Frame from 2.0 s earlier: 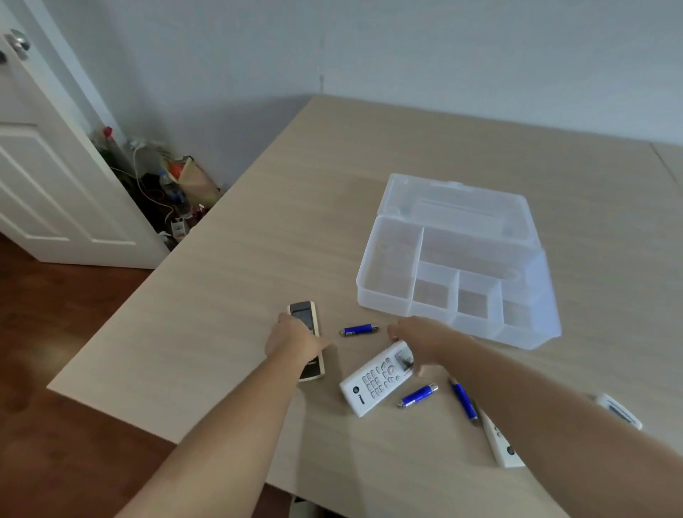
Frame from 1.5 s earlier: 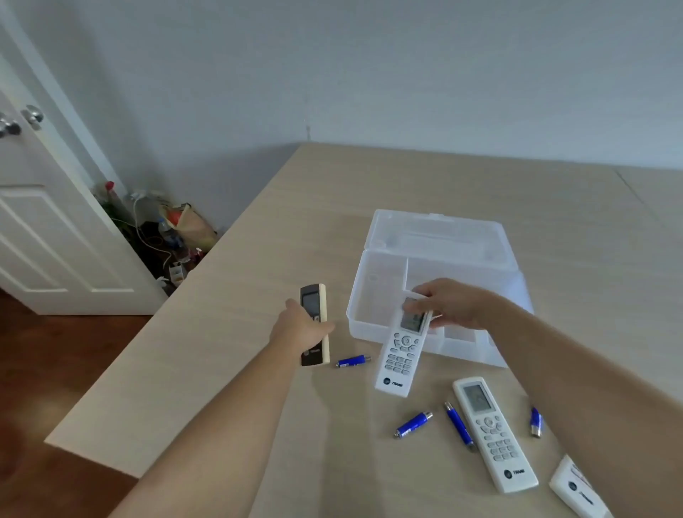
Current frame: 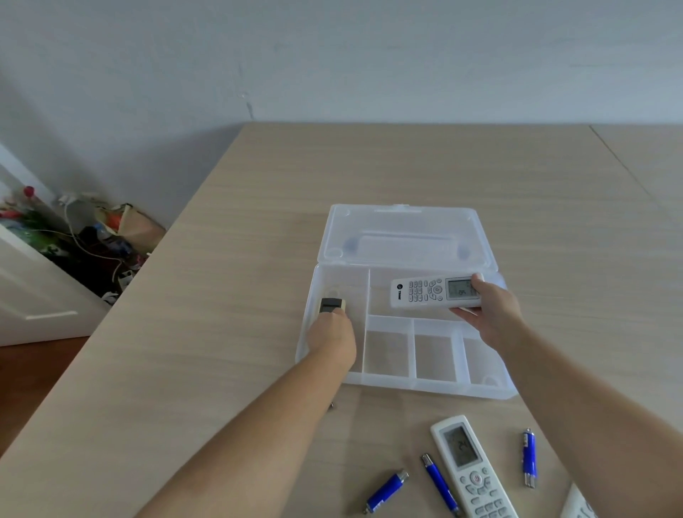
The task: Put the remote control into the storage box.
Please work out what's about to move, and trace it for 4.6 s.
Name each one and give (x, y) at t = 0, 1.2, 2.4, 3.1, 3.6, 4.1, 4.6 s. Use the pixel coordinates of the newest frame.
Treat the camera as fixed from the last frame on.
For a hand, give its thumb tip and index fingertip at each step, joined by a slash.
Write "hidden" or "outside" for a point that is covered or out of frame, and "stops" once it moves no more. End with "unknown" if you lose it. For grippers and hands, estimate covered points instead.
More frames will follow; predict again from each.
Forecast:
black and cream remote control: (332, 312) (330, 319) (331, 331) stops
white remote control: (435, 292) (410, 296) (421, 309) stops
white remote control: (475, 473) (475, 473) (473, 486) (511, 474) (405, 331) (335, 304) (353, 285)
white remote control: (578, 505) hidden (574, 496) (618, 463) (536, 339) (423, 290) (412, 294)
left hand: (331, 338)/(331, 316) (370, 313)/(368, 316) (463, 482)/(476, 436) (494, 473)/(501, 445) (443, 294)/(433, 314) (371, 302)/(358, 297) (380, 268)/(369, 274)
right hand: (470, 276)/(465, 287) (423, 309)/(451, 298) (573, 477)/(617, 470) (635, 433)/(645, 434) (565, 301)/(567, 310) (455, 284)/(452, 285) (418, 302)/(444, 301)

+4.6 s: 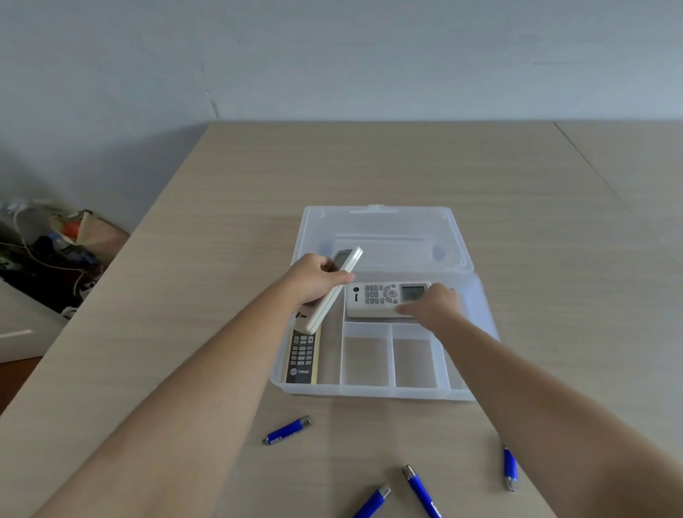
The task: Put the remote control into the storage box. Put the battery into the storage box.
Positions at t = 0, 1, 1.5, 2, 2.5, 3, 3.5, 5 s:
white remote control: (328, 290) (385, 292) (391, 290) stops
white remote control: (388, 297) (397, 309) stops
blue battery: (287, 430) (287, 430) (287, 430) (287, 430) (287, 430) (291, 428) (310, 397) (452, 341)
blue battery: (371, 504) (371, 504) (371, 504) (371, 504) (371, 504) (365, 502) (368, 422) (483, 370)
left hand: (354, 273)/(343, 279) (401, 308)/(410, 269) (409, 306)/(413, 273) (402, 302)/(403, 278) (346, 308)/(342, 315) (294, 433)/(280, 413) (306, 412)/(303, 405) (458, 353)/(454, 327)
right hand: (394, 306)/(421, 302) (483, 309)/(476, 291) (483, 310)/(474, 295) (484, 309)/(475, 297) (436, 307)/(427, 296) outside/(352, 489) (377, 440)/(367, 431) (502, 341)/(483, 320)

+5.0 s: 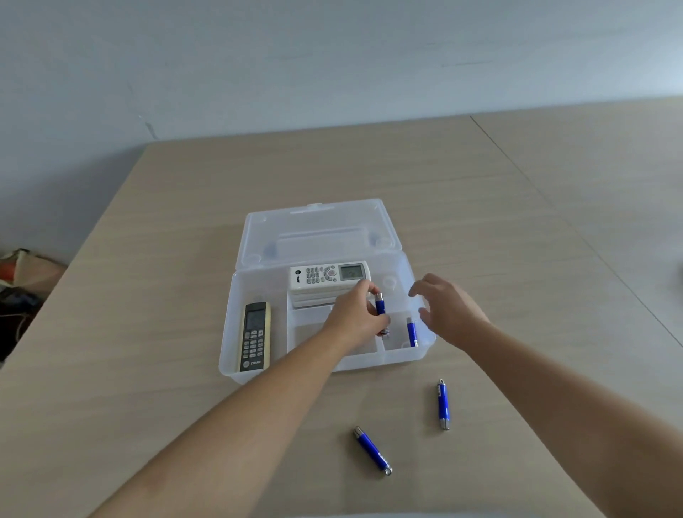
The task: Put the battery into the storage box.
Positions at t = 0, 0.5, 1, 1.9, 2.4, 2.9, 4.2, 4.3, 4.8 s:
blue battery: (381, 311) (396, 325) (410, 337) (405, 335) stops
blue battery: (372, 451) (372, 451) (372, 451) (374, 444) (382, 377) (355, 323) (360, 312) (354, 309) (353, 300)
blue battery: (443, 404) (443, 404) (443, 404) (443, 412) (437, 346) (417, 319) (401, 326) (399, 327) (399, 335)
left hand: (386, 320)/(381, 298) (405, 321)/(409, 324) (396, 327)/(401, 334) (365, 445)/(363, 429) (387, 368)/(388, 362) (360, 303)/(373, 306) (357, 314)/(359, 308) (356, 312)/(358, 307) (350, 302)/(360, 298)
right hand: (424, 305)/(409, 290) (428, 337)/(424, 310) (426, 333)/(431, 309) (443, 411)/(442, 399) (429, 339)/(430, 331) (417, 312)/(413, 303) (399, 333)/(398, 324) (398, 336)/(399, 327) (409, 337)/(405, 329)

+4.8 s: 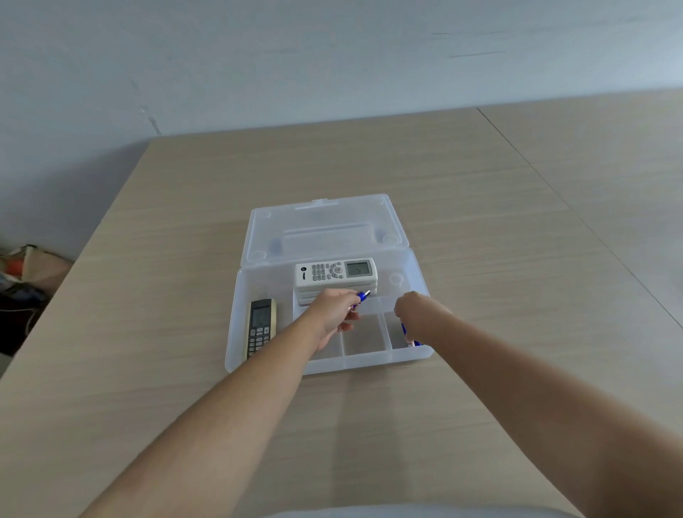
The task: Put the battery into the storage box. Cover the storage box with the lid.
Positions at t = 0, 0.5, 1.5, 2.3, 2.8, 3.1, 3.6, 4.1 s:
blue battery: (360, 298) (365, 298) hidden (396, 335) stops
clear plastic storage box lid: (323, 229) (323, 229) (323, 229) (323, 229) (323, 229) (322, 227) (321, 196) (323, 239)
left hand: (357, 300)/(367, 296) (362, 302)/(381, 275) (404, 321)/(405, 320) (398, 315)/(401, 298) (275, 233)/(267, 225) (262, 241)/(234, 245) (257, 194)/(221, 178) (257, 234)/(262, 225)
right hand: (417, 335)/(412, 328) (418, 327)/(408, 322) (431, 313)/(428, 301) (432, 306)/(432, 301) (395, 233)/(403, 224) (389, 237)/(399, 240) (389, 192)/(407, 185) (395, 239)/(379, 223)

